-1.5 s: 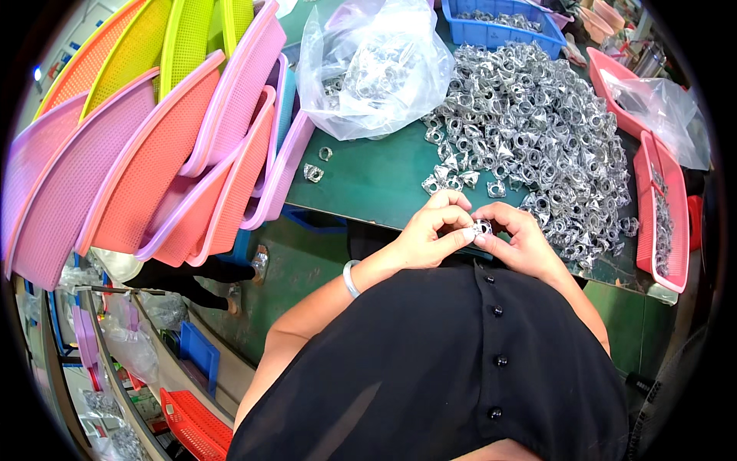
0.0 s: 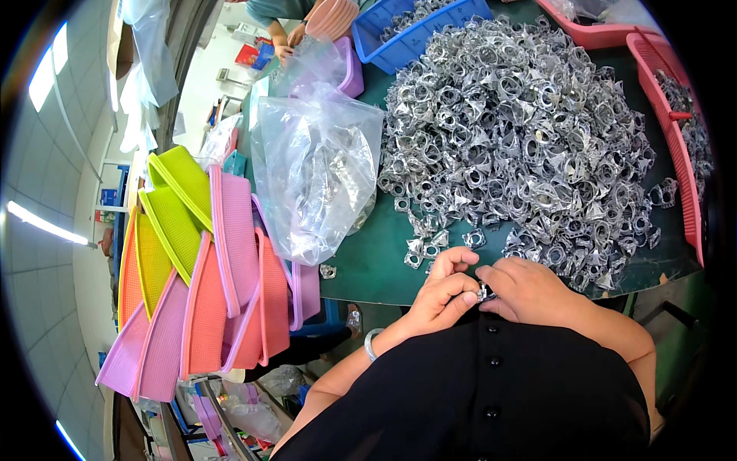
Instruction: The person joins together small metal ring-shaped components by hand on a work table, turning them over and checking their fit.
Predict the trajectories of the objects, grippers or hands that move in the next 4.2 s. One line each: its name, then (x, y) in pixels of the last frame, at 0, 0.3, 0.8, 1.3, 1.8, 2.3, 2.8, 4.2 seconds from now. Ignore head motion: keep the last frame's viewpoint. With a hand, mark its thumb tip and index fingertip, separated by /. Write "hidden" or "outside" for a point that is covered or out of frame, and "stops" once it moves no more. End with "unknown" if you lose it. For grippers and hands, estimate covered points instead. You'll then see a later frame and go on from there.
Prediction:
small silver metal ring assembly: (485, 293) (487, 293) (487, 294) (487, 299) (438, 277) (411, 240) (414, 236) (437, 274)
left hand: (475, 298)/(476, 296) (477, 300)/(477, 295) (479, 299)/(477, 296) (481, 307)/(475, 304) (438, 287)/(435, 286) (411, 238)/(409, 238) (415, 234)/(416, 232) (434, 286)/(431, 289)
right hand: (485, 310)/(484, 276) (488, 309)/(485, 277) (485, 311)/(495, 285) (487, 315)/(494, 293) (441, 294)/(433, 279) (411, 257)/(406, 246) (413, 254)/(412, 243) (439, 280)/(425, 267)

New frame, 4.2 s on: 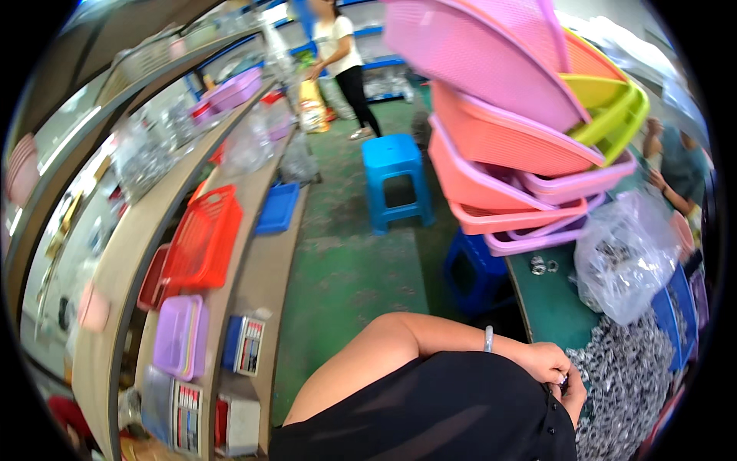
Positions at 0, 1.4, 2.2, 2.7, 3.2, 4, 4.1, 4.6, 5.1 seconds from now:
small silver metal ring assembly: (564, 380) (559, 411) (567, 422) (568, 421) (576, 426) (579, 406) (579, 404) (583, 397) (580, 397)
left hand: (557, 381)/(552, 378) (555, 410)/(553, 407) (568, 419)/(561, 417) (570, 416)/(562, 413) (578, 423)/(570, 424) (583, 394)/(577, 401) (584, 391)/(577, 398) (583, 387)/(577, 394) (582, 385)/(574, 391)
right hand: (557, 381)/(563, 367) (550, 415)/(564, 402) (554, 423)/(574, 412) (556, 423)/(574, 417) (564, 429)/(576, 423) (576, 406)/(577, 398) (577, 404)/(576, 396) (583, 396)/(579, 390) (574, 399)/(583, 390)

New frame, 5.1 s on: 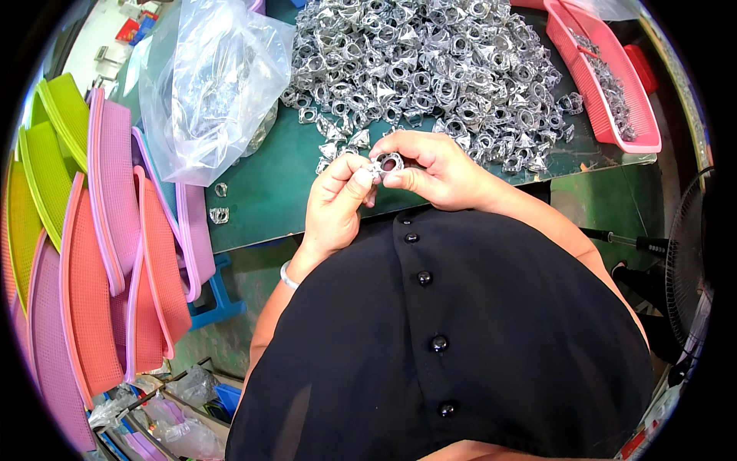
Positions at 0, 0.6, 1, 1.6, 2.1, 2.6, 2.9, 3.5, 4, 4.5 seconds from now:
small silver metal ring assembly: (387, 165) (388, 158) (393, 160) (386, 161) (375, 151) (375, 148) (372, 145) (372, 150) (377, 156) (379, 161)
left hand: (362, 171)/(373, 180) (366, 166)/(375, 174) (373, 169)/(377, 174) (366, 167)/(375, 168) (359, 161)/(369, 145) (366, 156)/(365, 134) (356, 151)/(359, 140) (364, 154)/(365, 138) (372, 156)/(368, 156) (369, 166)/(368, 163)
right hand: (388, 177)/(377, 157) (386, 170)/(378, 155) (395, 176)/(381, 147) (391, 177)/(384, 148) (379, 154)/(376, 159) (385, 125)/(383, 162) (383, 170)/(370, 130) (384, 157)/(367, 146) (387, 161)/(365, 151) (395, 171)/(368, 146)

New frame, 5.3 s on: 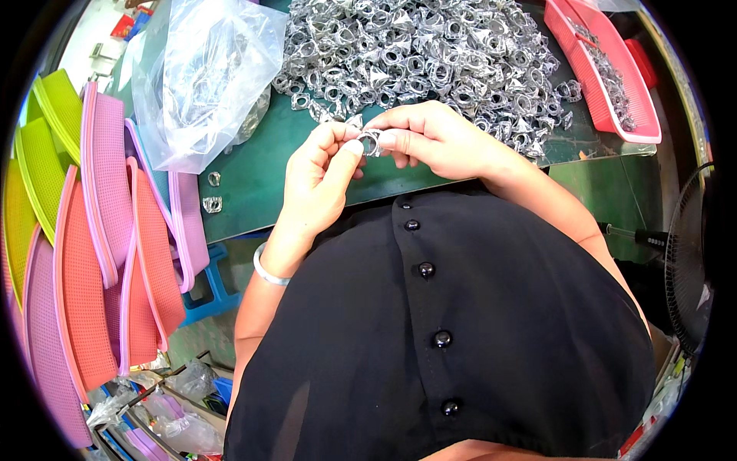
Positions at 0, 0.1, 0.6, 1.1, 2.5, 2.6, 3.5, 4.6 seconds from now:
small silver metal ring assembly: (370, 143) (369, 144) (373, 134) (367, 136) (373, 141) (373, 141) (388, 152) (375, 133)
left hand: (353, 141)/(362, 138) (354, 141)/(363, 140) (355, 142)/(357, 131) (352, 139)/(357, 145) (354, 146)/(361, 151) (354, 143)/(363, 151) (372, 161)/(375, 166) (372, 160)/(367, 150)
right hand: (380, 140)/(365, 138) (380, 138)/(365, 141) (378, 116)/(370, 140) (376, 157)/(354, 122) (377, 164)/(360, 143) (376, 164)/(361, 143) (389, 175)/(375, 155) (401, 163)/(395, 135)

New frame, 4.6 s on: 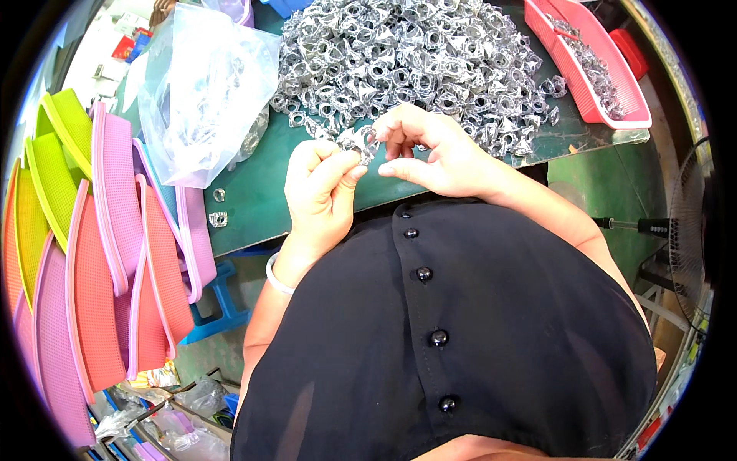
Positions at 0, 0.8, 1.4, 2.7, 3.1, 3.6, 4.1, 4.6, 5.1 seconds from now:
small silver metal ring assembly: (364, 143) (373, 142) (367, 144) (369, 170) (372, 165) (368, 153) (382, 140) (390, 141) (363, 147)
left hand: (363, 168)/(357, 159) (380, 168)/(351, 129) (376, 162)/(354, 133) (384, 183)/(365, 152) (383, 179)/(366, 152) (376, 166)/(362, 143) (390, 161)/(369, 133) (397, 162)/(380, 135) (344, 153)/(357, 136)
right hand: (390, 170)/(382, 144) (390, 145)/(380, 142) (385, 154)/(374, 142) (380, 170)/(388, 176) (377, 159)/(389, 169) (372, 148)/(383, 157) (388, 141)/(398, 143) (394, 134)/(406, 141) (377, 154)/(363, 128)

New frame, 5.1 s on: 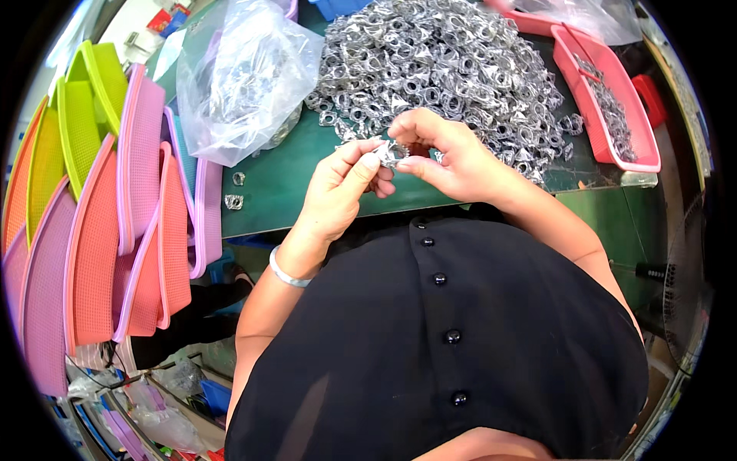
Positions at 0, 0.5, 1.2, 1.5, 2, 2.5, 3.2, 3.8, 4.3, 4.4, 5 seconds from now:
small silver metal ring assembly: (390, 153) (388, 156) (381, 155) (386, 162) (380, 179) (293, 258) (256, 278) (261, 284) (306, 274) (316, 268) (329, 245)
left hand: (372, 155)/(386, 143) (373, 160)/(384, 139) (388, 171)/(382, 133) (393, 174)/(385, 145) (388, 189)/(381, 164) (303, 265)/(286, 248) (255, 281)/(257, 276) (263, 287)/(267, 282) (294, 278)/(307, 275) (301, 270)/(314, 265) (309, 245)/(329, 237)
right hand: (403, 161)/(395, 136) (404, 164)/(393, 143) (401, 158)/(394, 146) (404, 161)/(396, 151) (392, 176)/(388, 170) (299, 247)/(298, 240) (262, 285)/(247, 279) (271, 293)/(258, 277) (316, 292)/(326, 263) (326, 285)/(340, 257) (339, 254)/(349, 243)

